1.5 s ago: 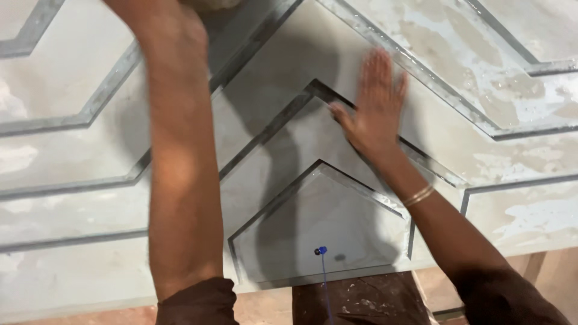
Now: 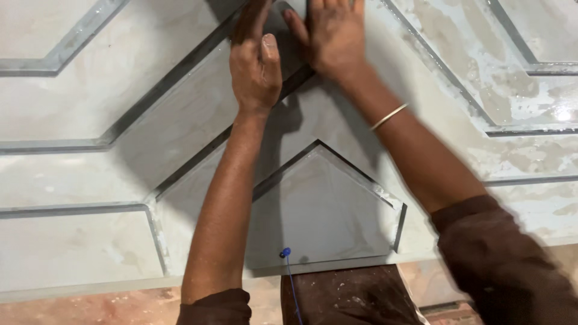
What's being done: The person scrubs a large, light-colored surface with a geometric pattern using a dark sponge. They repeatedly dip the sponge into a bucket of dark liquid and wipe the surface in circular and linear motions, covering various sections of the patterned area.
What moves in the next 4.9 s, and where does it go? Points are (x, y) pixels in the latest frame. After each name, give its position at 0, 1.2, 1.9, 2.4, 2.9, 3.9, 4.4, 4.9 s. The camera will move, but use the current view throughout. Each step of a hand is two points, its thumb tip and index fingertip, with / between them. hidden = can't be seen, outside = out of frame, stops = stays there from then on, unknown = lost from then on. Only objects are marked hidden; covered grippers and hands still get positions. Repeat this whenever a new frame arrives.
dark sanding sponge: hidden hidden hidden hidden hidden hidden (361, 107) (337, 119)
left hand: (268, 37)/outside (301, 52)/(286, 25) (309, 66)/(295, 18) (301, 55)/(292, 16) (290, 45)/(283, 3) unknown
right hand: (292, 35)/(309, 11) (309, 60)/(326, 26) (374, 148)/(406, 92) (373, 134)/(415, 84) (355, 123)/(386, 72) (336, 165)/(346, 107) (340, 176)/(360, 118) (330, 184)/(337, 131)

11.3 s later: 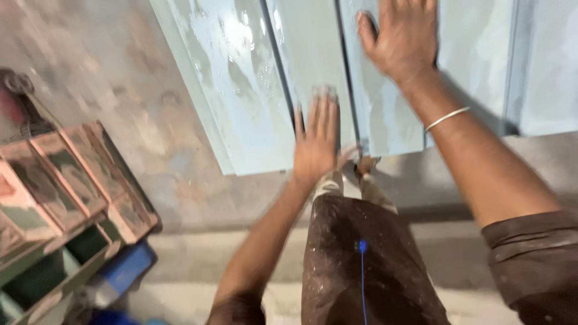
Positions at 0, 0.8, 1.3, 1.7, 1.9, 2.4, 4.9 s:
dark sanding sponge: (323, 93) (292, 5) (348, 92) (378, 138) (346, 40) (327, 71) (349, 150)
left hand: (359, 137)/(326, 90) (338, 62)/(299, 22) (349, 91)/(323, 51) (393, 198)/(381, 147) (387, 107)/(353, 58) (373, 123)/(339, 80) (327, 173)/(350, 154)

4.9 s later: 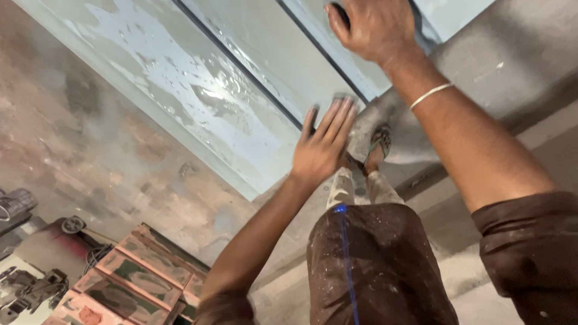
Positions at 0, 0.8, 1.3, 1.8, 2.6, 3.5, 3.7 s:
dark sanding sponge: (343, 103) hidden hidden hidden (405, 60) outside outside
left hand: (335, 140)/(345, 107) (323, 18)/outside (319, 13)/outside outside outside outside outside

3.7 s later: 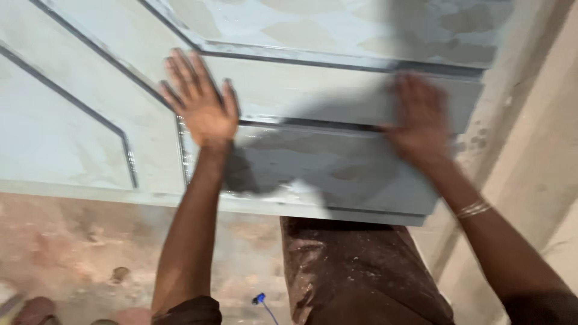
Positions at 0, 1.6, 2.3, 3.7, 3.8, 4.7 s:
dark sanding sponge: (414, 79) (280, 53) hidden hidden (347, 73) hidden
left hand: (229, 84)/(197, 54) (252, 80)/(251, 20) (256, 81)/(246, 17) (173, 58)/outside (176, 51)/outside outside
right hand: (368, 124)/(393, 76) (269, 71)/(297, 42) (349, 59)/(379, 41) (369, 105)/(403, 98) (297, 88)/(339, 76) (248, 63)/(280, 35)

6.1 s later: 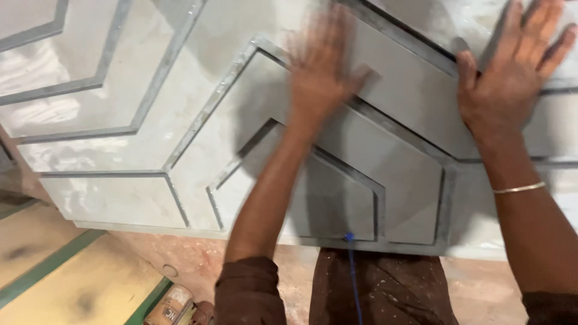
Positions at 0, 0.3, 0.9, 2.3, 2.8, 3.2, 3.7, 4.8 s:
dark sanding sponge: hidden hidden hidden hidden (330, 29) (324, 9) hidden outside
open metal can: hidden outside outside outside outside outside outside (269, 46)
left hand: (367, 77)/(342, 24) (360, 33)/outside (211, 65)/(165, 51) (231, 97)/(227, 89) outside outside (274, 33)/outside (249, 79)/(233, 70)
right hand: (463, 53)/(516, 8) (455, 47)/(515, 2) (473, 41)/outside (274, 109)/(273, 75) (328, 24)/(326, 4) (326, 11)/outside outside outside

